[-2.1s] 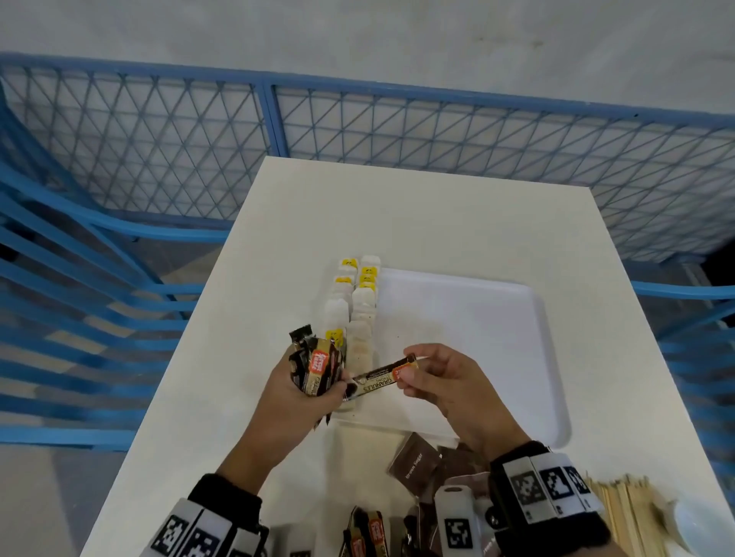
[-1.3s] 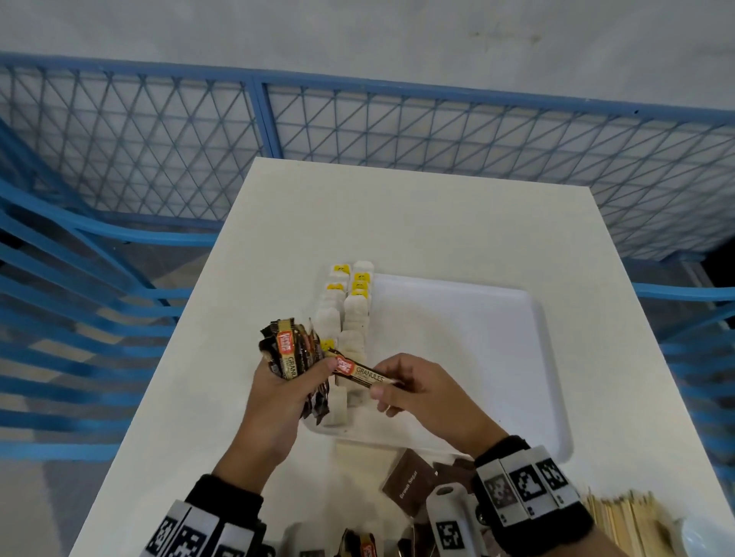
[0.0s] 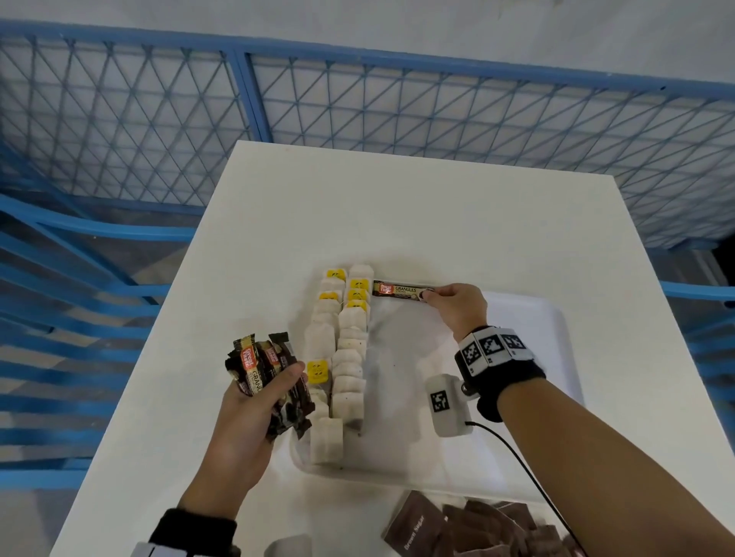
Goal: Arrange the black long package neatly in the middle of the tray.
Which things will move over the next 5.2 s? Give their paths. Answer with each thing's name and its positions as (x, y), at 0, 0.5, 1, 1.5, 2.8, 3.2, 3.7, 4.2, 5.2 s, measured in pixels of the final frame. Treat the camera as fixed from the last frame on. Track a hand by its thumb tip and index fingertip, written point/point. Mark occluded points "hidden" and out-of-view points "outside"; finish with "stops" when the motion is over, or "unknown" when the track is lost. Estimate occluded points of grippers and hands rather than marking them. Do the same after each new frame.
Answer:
black coffee stick sachet: hidden hidden (326, 361) (338, 378) (376, 351) (411, 307) (399, 306) stops
bunch of black coffee sachets: (270, 379) (282, 377) (291, 375) (294, 380) (284, 383) (281, 389) (285, 391) (290, 394) (280, 409)
left hand: (298, 368)/(297, 351) (308, 367)/(312, 349) (322, 366)/(326, 344) (328, 376)/(339, 348) (317, 370)/(315, 379) (313, 374)/(310, 367) (316, 375)/(313, 373) (324, 378)/(324, 383) (322, 385)/(321, 378)
right hand: (422, 290)/(428, 294) (423, 288)/(431, 293) (351, 346)/(353, 362) (332, 399)/(344, 382) (411, 353)/(404, 350) (435, 312)/(435, 312) (424, 303)/(429, 311) (401, 319)/(407, 328) (357, 406)/(352, 383)

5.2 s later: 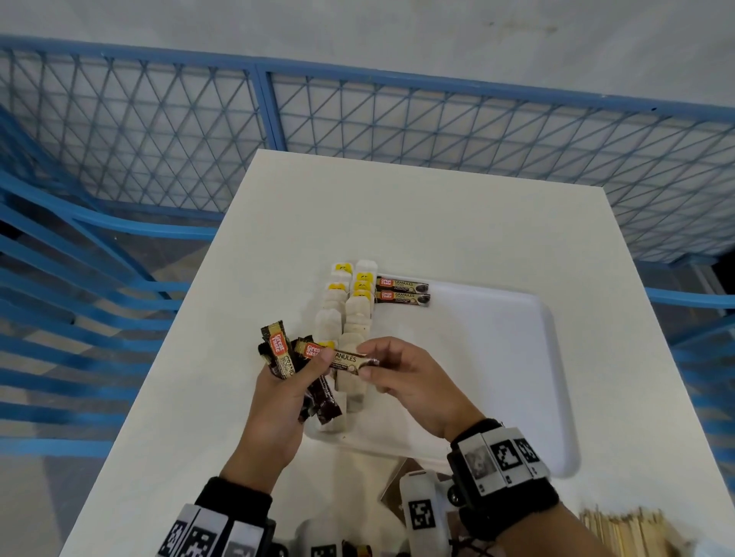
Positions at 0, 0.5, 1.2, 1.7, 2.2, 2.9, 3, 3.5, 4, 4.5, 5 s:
black coffee stick sachet: (338, 357) (345, 354) (409, 313) (399, 310) stops
black coffee stick sachet: hidden hidden (331, 381) (333, 377) (336, 373) (351, 360) (353, 362) (364, 357) (406, 324) (399, 322) (400, 322)
black coffee stick sachet: hidden hidden hidden hidden hidden hidden hidden hidden (307, 384) (320, 376) (331, 373)
bunch of black coffee sachets: (294, 370) (301, 368) (289, 370) (287, 371) (290, 371) (287, 380) (287, 382) (290, 383) (283, 385) (291, 388) (293, 388)
left hand: (330, 352)/(330, 347) (331, 349)/(331, 348) (315, 348)/(316, 348) (312, 345)/(321, 345) (312, 345)/(316, 348) (317, 360)/(323, 362) (318, 364)/(321, 366) (323, 366)/(320, 368) (309, 375)/(311, 364) (323, 376)/(326, 368) (332, 377)/(329, 372)
right hand: (360, 373)/(356, 353) (376, 355)/(371, 354) (430, 314)/(435, 313) (421, 306)/(428, 311) (415, 307)/(419, 314) (368, 368)/(360, 356) (369, 371)/(362, 356) (395, 360)/(386, 356) (428, 324)/(433, 323) (419, 318)/(428, 321) (374, 345)/(378, 355)

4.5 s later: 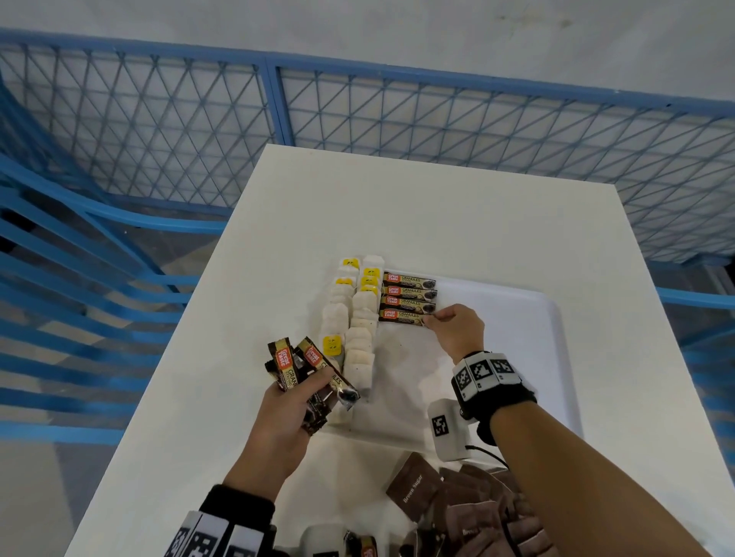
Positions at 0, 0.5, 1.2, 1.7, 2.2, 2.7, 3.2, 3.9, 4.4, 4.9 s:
black coffee stick sachet: (327, 370) (338, 366) (414, 343) (404, 333) stops
black coffee stick sachet: hidden hidden hidden (314, 394) (336, 391) (346, 378) (362, 387) (413, 352) (401, 344) (402, 345)
bunch of black coffee sachets: (299, 380) (301, 381) (289, 395) (288, 394) (296, 394) (300, 392) (292, 393) (289, 396) (296, 402) (307, 403)
left hand: (330, 369)/(333, 362) (339, 370)/(336, 365) (314, 373)/(326, 367) (322, 383)/(326, 374) (337, 387)/(339, 379) (341, 383)/(351, 369) (332, 380)/(339, 374) (317, 380)/(307, 396) (319, 387)/(311, 401) (329, 386)/(331, 391)
right hand: (426, 314)/(435, 317) (381, 340)/(385, 350) (437, 350)/(433, 347) (427, 332)/(431, 335) (427, 327)/(434, 330) (375, 355)/(369, 393) (379, 387)/(380, 386) (438, 356)/(440, 353) (422, 340)/(427, 342) (424, 340)/(436, 339)

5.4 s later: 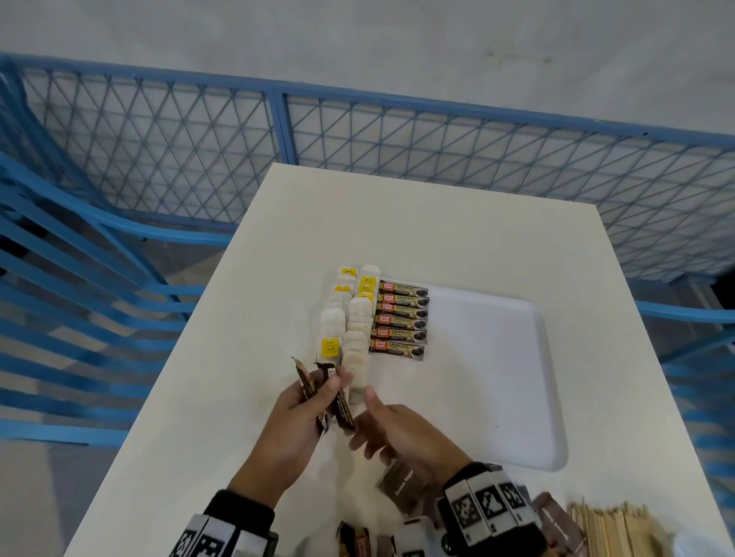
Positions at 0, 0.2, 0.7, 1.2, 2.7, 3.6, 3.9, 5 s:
black coffee stick sachet: (338, 397) (346, 399) (366, 399) (405, 366) (397, 362) stops
black coffee stick sachet: (310, 394) (315, 396) (308, 387) (301, 389) (357, 404) (395, 373) stops
left hand: (333, 376)/(348, 369) (336, 385)/(352, 364) (340, 389)/(343, 391) (318, 393)/(310, 395) (341, 412)/(340, 400) (331, 551)/(332, 527) (329, 543)/(333, 517) (318, 540)/(323, 514)
right hand: (363, 385)/(345, 429) (358, 400)/(349, 412) (389, 408)/(389, 400) (428, 372)/(428, 370) (388, 404)/(384, 403) (417, 369)/(418, 375) (420, 371)/(427, 372) (382, 538)/(378, 529)

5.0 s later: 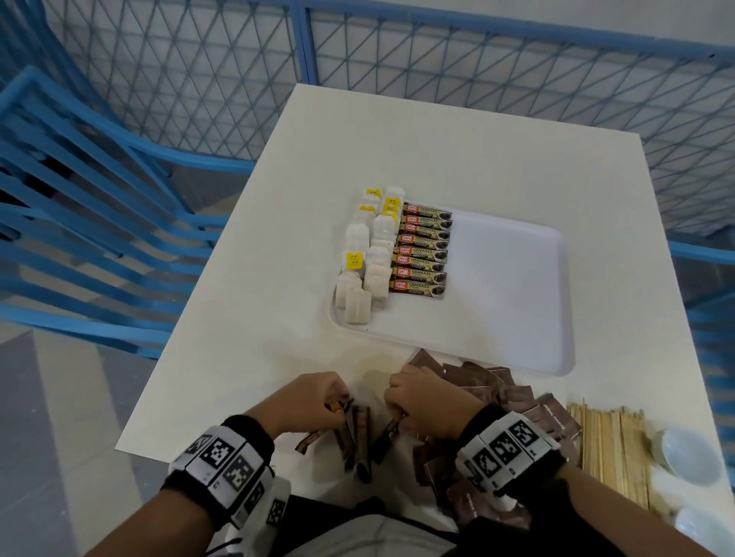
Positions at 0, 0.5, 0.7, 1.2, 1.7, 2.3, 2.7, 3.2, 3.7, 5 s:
black coffee stick sachet: (387, 436) (375, 384) (389, 360) (378, 356) (389, 320) (413, 321) (406, 302) (394, 318) (413, 306) (415, 297)
black coffee stick sachet: (363, 441) (342, 386) (349, 381) (320, 350) (379, 353) (364, 344) (374, 370) (357, 360) (357, 349) (371, 321)
black coffee stick sachet: (346, 434) (310, 386) (314, 377) (286, 357) (329, 330) (325, 323) (347, 337) (329, 333) stops
left hand: (342, 413)/(346, 396) (327, 367)/(337, 370) (332, 365)/(339, 364) (310, 332)/(316, 336) (364, 315)/(355, 307) (351, 315)/(354, 302) (385, 319)/(380, 329) (363, 314)/(360, 319) (355, 323)/(352, 328) (354, 319)/(346, 317)
right hand: (398, 415)/(394, 409) (397, 409)/(390, 405) (407, 383)/(391, 370) (376, 361)/(384, 359) (370, 326)/(360, 329) (410, 303)/(392, 315) (405, 300)/(395, 290) (408, 320)/(402, 312) (439, 312)/(439, 307) (392, 312)/(387, 320)

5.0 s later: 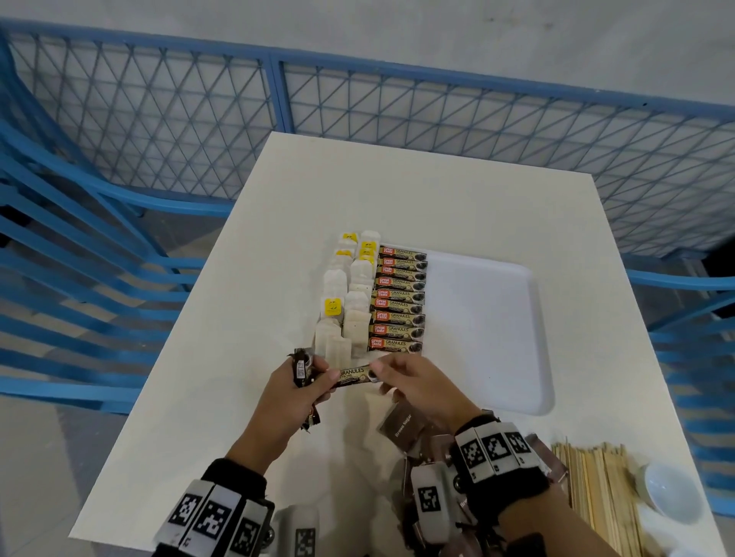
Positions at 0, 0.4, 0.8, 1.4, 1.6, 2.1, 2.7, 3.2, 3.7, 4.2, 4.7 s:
black coffee stick sachet: (351, 376) (358, 380) (396, 364) stops
black coffee stick sachet: hidden hidden (304, 406) (311, 400) (328, 392) (354, 381) (380, 395) (368, 380) (392, 374) (390, 374) (377, 373)
black coffee stick sachet: (304, 386) (306, 387) (294, 394) (298, 394) (302, 392) (311, 392) (315, 394) (303, 388) (303, 398) (313, 398) (355, 377)
left hand: (334, 372)/(326, 371) (339, 378)/(327, 372) (315, 380)/(315, 372) (319, 382)/(327, 367) (327, 378)/(332, 361) (340, 376)/(335, 371) (353, 367)/(350, 376) (335, 373)/(336, 375) (310, 366)/(313, 368) (319, 369)/(320, 373) (347, 374)/(350, 363)
right hand: (372, 363)/(368, 371) (382, 377)/(377, 376) (420, 365)/(419, 361) (414, 358)/(421, 356) (414, 356)/(424, 353) (357, 384)/(358, 382) (370, 364)/(363, 373) (386, 386)/(383, 380) (414, 375)/(418, 372) (416, 374)/(424, 369) (375, 371)/(366, 390)

